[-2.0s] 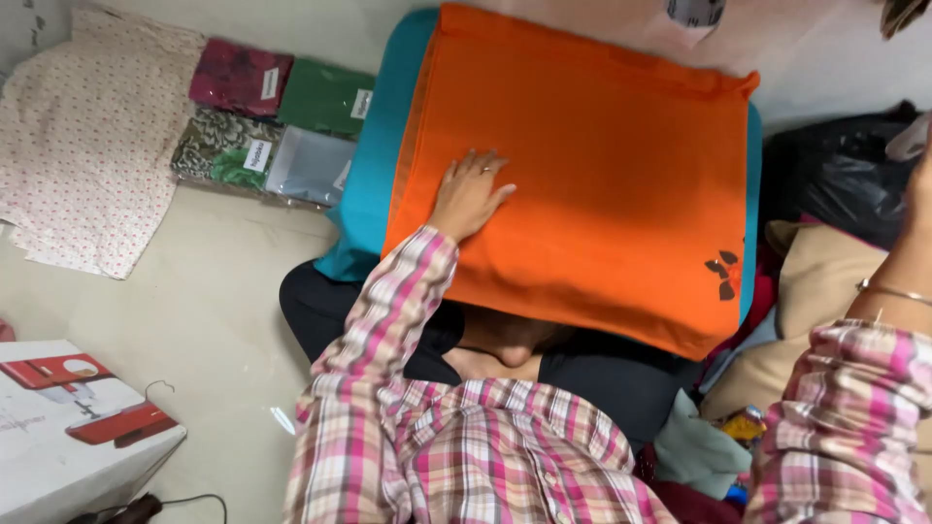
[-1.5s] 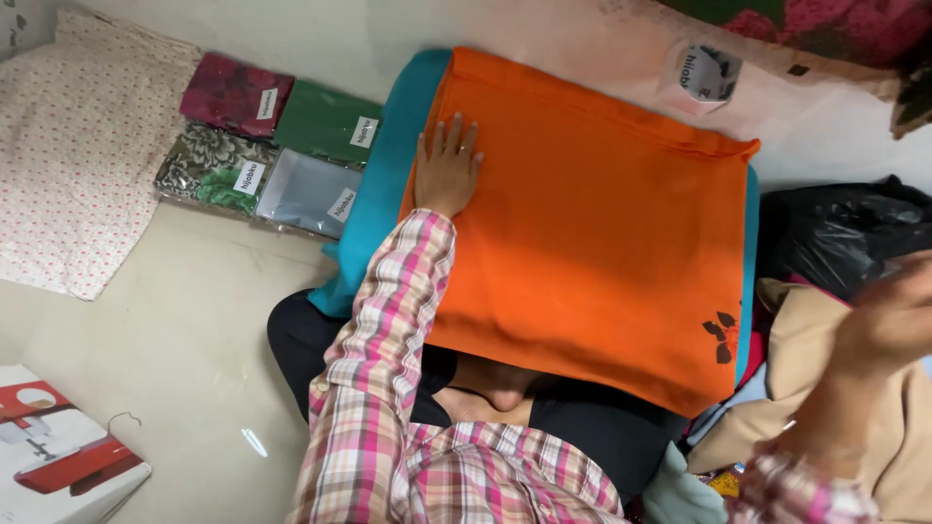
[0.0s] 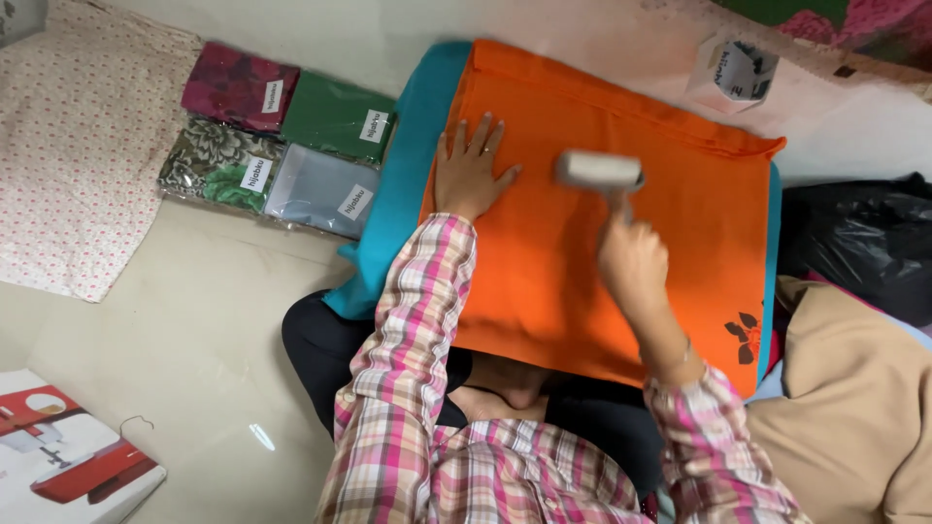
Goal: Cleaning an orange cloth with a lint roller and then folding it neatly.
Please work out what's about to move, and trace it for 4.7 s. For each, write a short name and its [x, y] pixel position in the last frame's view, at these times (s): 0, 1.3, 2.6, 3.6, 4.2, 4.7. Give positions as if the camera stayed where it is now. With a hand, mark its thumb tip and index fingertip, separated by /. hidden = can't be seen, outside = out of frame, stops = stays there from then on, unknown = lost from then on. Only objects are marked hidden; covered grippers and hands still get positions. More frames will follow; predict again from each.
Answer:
white lint roller with grey handle: [603, 175] [761, 160] [552, 182] [466, 177] [564, 187] [618, 242]
left hand: [518, 169]/[500, 128] [508, 154]/[492, 116] [448, 156]/[439, 148] [423, 298]/[401, 290] [503, 197]/[491, 169] [516, 213]/[492, 168]
right hand: [617, 235]/[617, 211] [758, 202]/[785, 171] [596, 227]/[591, 196] [510, 223]/[499, 189] [576, 234]/[578, 208] [621, 299]/[630, 265]

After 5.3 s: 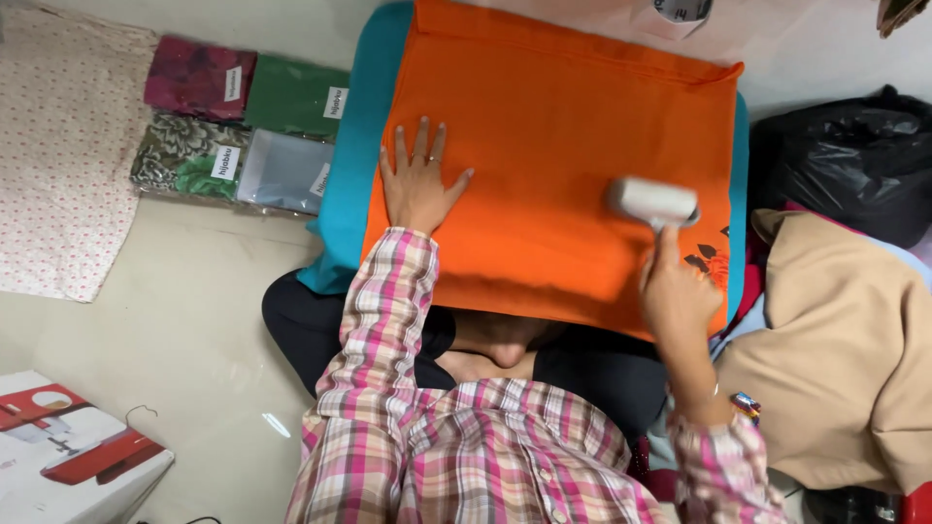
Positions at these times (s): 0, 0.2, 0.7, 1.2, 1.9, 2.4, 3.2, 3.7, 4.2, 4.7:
white lint roller with grey handle: [657, 205] [713, 113] [710, 196] [718, 208] [469, 198] [634, 260] [449, 57] [473, 152] [478, 158] [593, 127]
left hand: [471, 171]/[441, 127] [471, 171]/[440, 125] [471, 170]/[439, 125] [471, 167]/[438, 122] [422, 214]/[409, 176] unknown
right hand: [654, 248]/[673, 223] [711, 153]/[727, 133] [698, 246]/[722, 220] [705, 259]/[730, 229] [526, 225]/[499, 208] [695, 296]/[667, 267] [464, 102]/[461, 72] [497, 203]/[487, 166] [496, 214]/[492, 180] [596, 177]/[600, 179]

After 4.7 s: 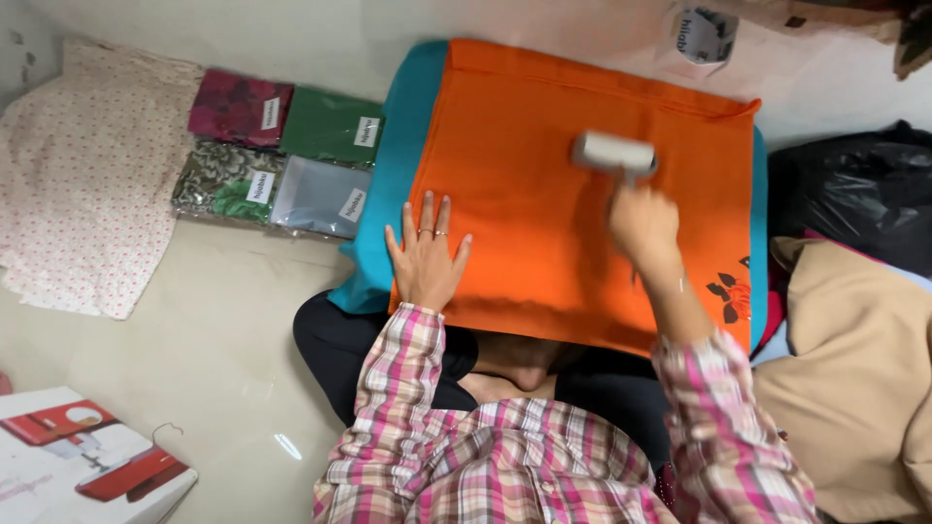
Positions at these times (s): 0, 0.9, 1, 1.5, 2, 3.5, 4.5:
white lint roller with grey handle: [617, 156] [728, 291] [682, 281] [579, 268] [468, 279] [520, 140] [725, 213]
left hand: [469, 239]/[446, 199] [461, 230]/[437, 192] [461, 226]/[437, 189] [446, 236]/[425, 208] [400, 196]/[404, 200] [495, 189]/[474, 153] [499, 197]/[483, 161]
right hand: [621, 202]/[623, 204] [756, 326]/[738, 287] [717, 310]/[692, 275] [619, 276]/[587, 257] [515, 277]/[487, 269] [540, 186]/[526, 156] [706, 263]/[715, 228]

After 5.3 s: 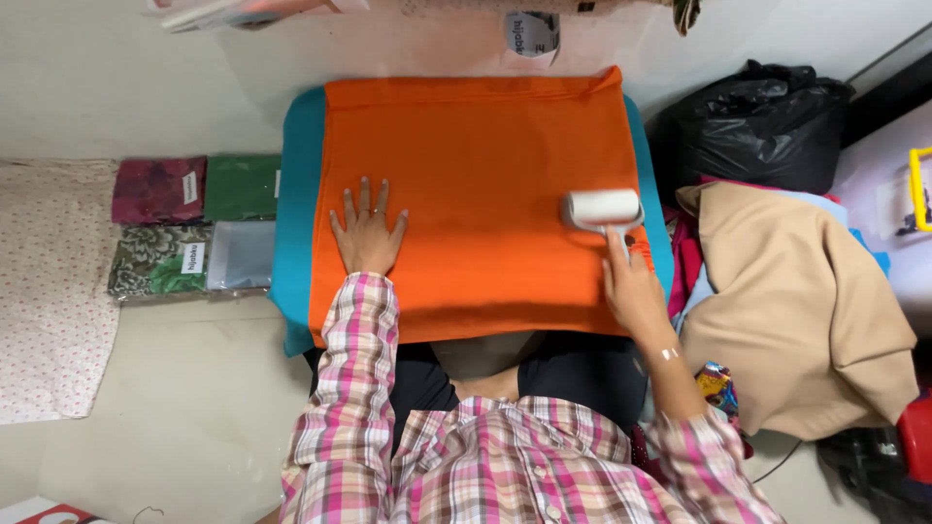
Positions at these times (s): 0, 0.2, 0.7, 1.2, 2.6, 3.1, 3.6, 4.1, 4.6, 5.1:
white lint roller with grey handle: [604, 213] [644, 221] outside [761, 96] stops
left hand: [405, 216]/[385, 186] [395, 218]/[367, 190] [332, 317]/[311, 304] [333, 329]/[324, 333] [335, 342]/[343, 333] [325, 351]/[309, 337] [312, 361]/[320, 343] [307, 349]/[315, 331] [290, 404]/[304, 375] [411, 331]/[410, 296]
right hand: [607, 262]/[609, 227] [673, 274]/[682, 233] outside [731, 155]/[732, 168] [662, 335]/[660, 333] [673, 344]/[665, 336] [675, 335]/[671, 318] [702, 324]/[691, 315] [720, 375]/[703, 364] [654, 279]/[647, 263]

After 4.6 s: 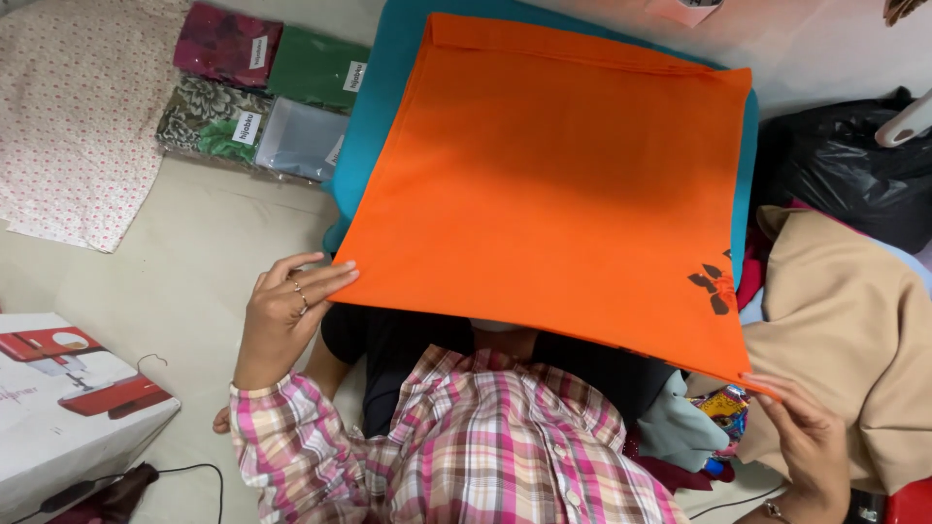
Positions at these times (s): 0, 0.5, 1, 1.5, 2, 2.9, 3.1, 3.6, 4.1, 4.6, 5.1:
orange cloth with flower print: [556, 189] [576, 157] [571, 162] [568, 142] stops
white lint roller with grey handle: [907, 121] [907, 121] [907, 121] outside [919, 156] outside [523, 72] [532, 8] [589, 17] [650, 38] [722, 68]
left hand: [329, 296]/[354, 271] [464, 261]/[470, 226] [525, 85]/[523, 51] [496, 80]/[491, 38] [471, 87]/[453, 48] [467, 74]/[444, 26] [474, 81]/[466, 40] [487, 105]/[482, 69] [483, 102]/[479, 67] stops
right hand: [761, 395]/[746, 380] [720, 283]/[715, 265] [642, 93]/[653, 65] outside [884, 153]/[885, 154] [493, 41]/[502, 11] [541, 117]/[549, 91] [545, 56]/[557, 35] [594, 72]/[605, 47] [644, 85]/[655, 65] [718, 106]/[729, 94]

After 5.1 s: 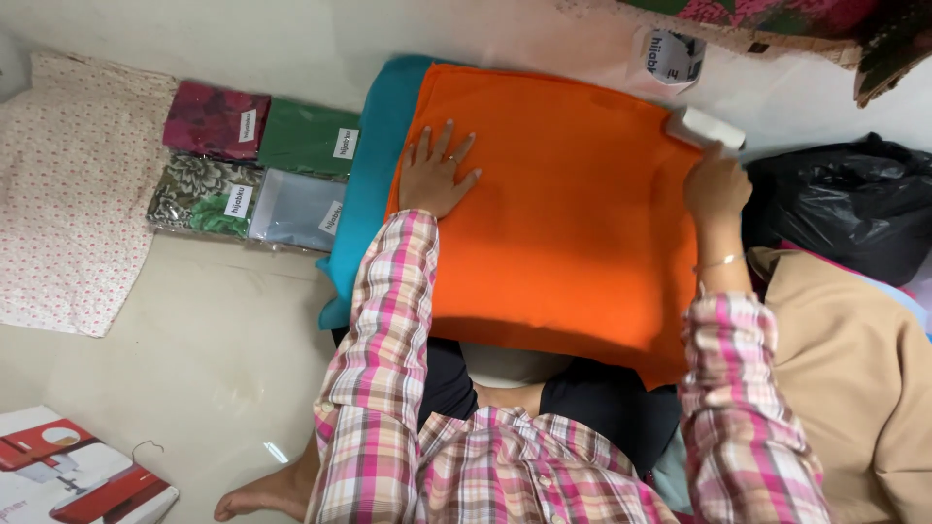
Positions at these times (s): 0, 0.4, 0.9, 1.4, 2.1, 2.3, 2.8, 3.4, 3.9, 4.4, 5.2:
white lint roller with grey handle: [708, 132] [687, 223] [701, 208] [709, 135] [659, 142] [614, 228] [582, 169] [521, 163] [465, 116] [447, 109] [494, 173]
left hand: [479, 172]/[472, 137] [479, 171]/[473, 136] [479, 171]/[473, 136] [481, 171]/[474, 136] [481, 171]/[473, 134] [480, 171]/[473, 135] [472, 160]/[463, 129] [445, 142]/[439, 109] [416, 139]/[407, 103] [426, 141]/[403, 100] [457, 148]/[449, 113]
right hand: [707, 164]/[716, 151] [693, 249]/[703, 242] [703, 248]/[713, 233] [704, 178]/[715, 160] [657, 189]/[668, 170] [617, 266]/[628, 237] [584, 207]/[593, 183] [525, 205]/[534, 186] [473, 165]/[479, 137] [451, 159]/[461, 135] [512, 217]/[511, 188]

